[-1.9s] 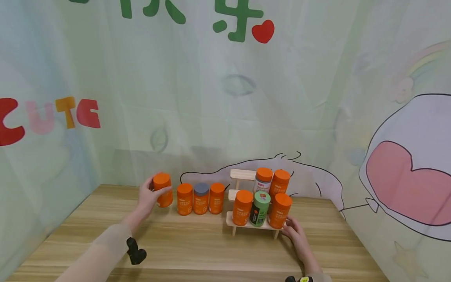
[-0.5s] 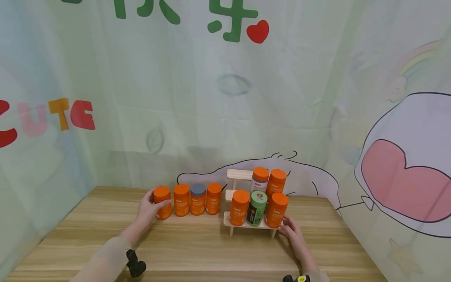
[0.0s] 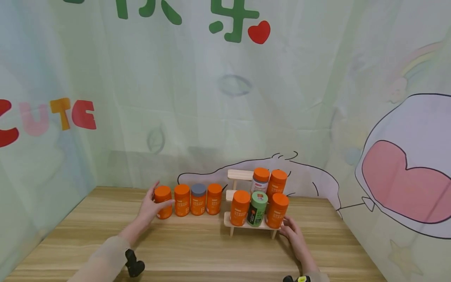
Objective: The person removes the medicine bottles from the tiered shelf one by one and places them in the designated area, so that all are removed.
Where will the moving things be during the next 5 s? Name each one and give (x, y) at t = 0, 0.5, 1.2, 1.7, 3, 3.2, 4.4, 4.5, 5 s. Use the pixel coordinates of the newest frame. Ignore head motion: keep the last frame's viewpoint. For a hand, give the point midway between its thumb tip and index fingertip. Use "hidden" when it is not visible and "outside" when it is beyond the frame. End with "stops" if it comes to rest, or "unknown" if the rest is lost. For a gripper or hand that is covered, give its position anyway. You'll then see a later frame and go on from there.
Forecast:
white-labeled bottle with orange cap: (260, 183) (260, 183) (260, 183) (260, 183) (260, 182) (259, 182) (225, 173) (221, 175) (210, 186)
left hand: (158, 189) (159, 169) (211, 160) (242, 164) (256, 173) (254, 173) (219, 163) (215, 164) (205, 175)

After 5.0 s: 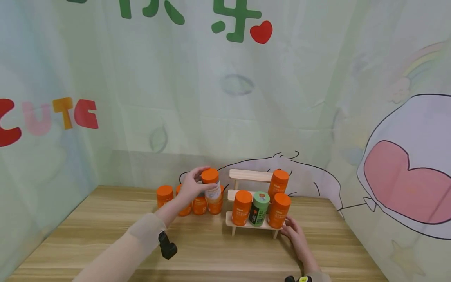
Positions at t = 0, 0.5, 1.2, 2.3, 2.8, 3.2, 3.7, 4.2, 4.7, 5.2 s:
white-labeled bottle with orange cap: (211, 186) (211, 198) (212, 210) (217, 212) (217, 211) (217, 212) (219, 209) (219, 209) (219, 209) hidden
left hand: (206, 174) (205, 186) (207, 198) (211, 200) (211, 200) (210, 198) (205, 182) (225, 168) (256, 162) (270, 167)

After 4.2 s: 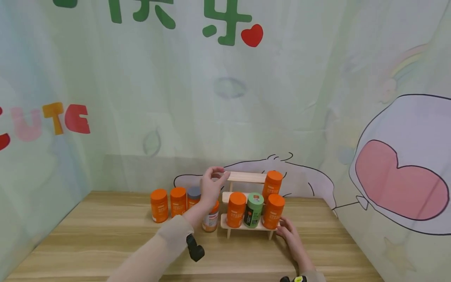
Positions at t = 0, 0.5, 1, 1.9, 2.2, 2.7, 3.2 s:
left hand: (219, 170) (249, 164) (264, 168) (267, 176) (267, 177) (267, 177) (263, 172)

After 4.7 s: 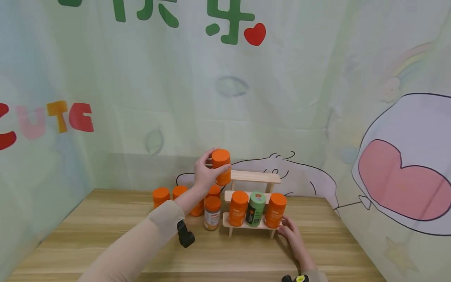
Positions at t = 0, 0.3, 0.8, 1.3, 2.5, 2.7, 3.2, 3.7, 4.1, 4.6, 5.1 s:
orange medicine bottle: (222, 167) (213, 172) (199, 184) (193, 197) (194, 213) stops
left hand: (216, 155) (207, 161) (194, 171) (188, 183) (189, 201) (190, 202) (190, 204) (190, 204) (190, 204) (189, 198) (200, 188)

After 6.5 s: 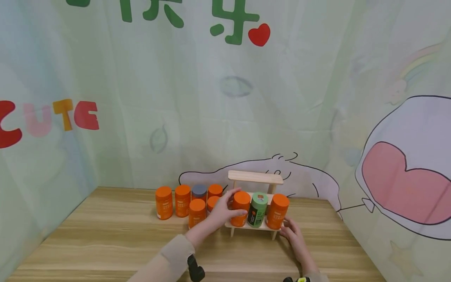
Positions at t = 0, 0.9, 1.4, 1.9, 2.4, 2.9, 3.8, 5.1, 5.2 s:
orange medicine bottle: (240, 209) (240, 209) (237, 210) (229, 207) (218, 201) (201, 195) (175, 203) (179, 214) (179, 214)
left hand: (236, 197) (236, 198) (233, 198) (223, 195) (211, 188) (196, 183) (169, 190) (174, 203) (174, 203)

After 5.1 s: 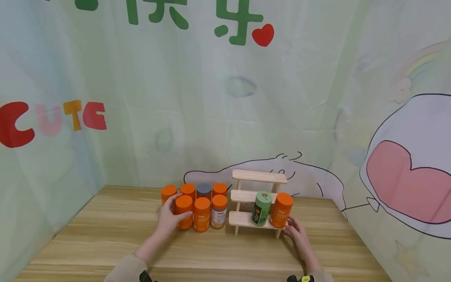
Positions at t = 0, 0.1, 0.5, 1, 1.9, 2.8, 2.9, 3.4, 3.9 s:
left hand: (179, 201) (179, 201) (180, 203) (180, 203) (180, 190) (227, 184) (233, 186) (250, 193) (254, 194)

